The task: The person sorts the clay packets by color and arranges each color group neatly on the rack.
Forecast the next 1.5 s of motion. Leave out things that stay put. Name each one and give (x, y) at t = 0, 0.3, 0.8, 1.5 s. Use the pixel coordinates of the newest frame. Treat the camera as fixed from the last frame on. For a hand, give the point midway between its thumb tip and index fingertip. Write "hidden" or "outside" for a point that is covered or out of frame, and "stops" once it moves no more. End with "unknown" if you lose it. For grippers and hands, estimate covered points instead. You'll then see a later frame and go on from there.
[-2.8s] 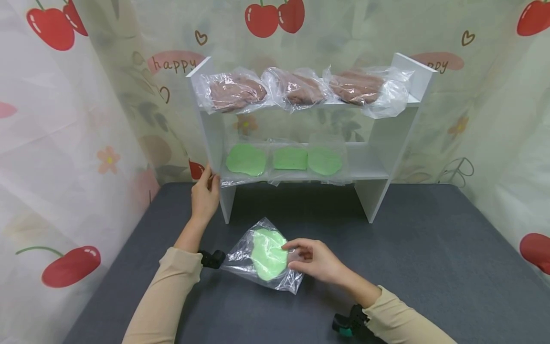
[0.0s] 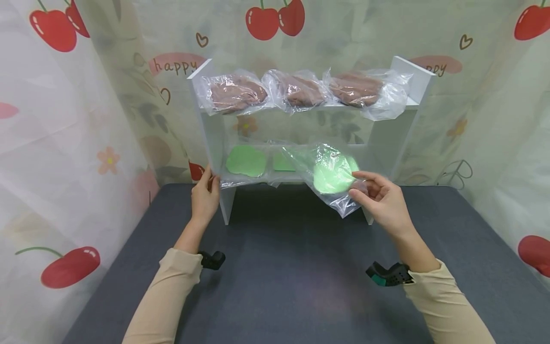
green clay packet in clear plastic: (334, 174) (343, 166) (357, 159) (359, 160)
right hand: (348, 185) (355, 176) (364, 167) (365, 168)

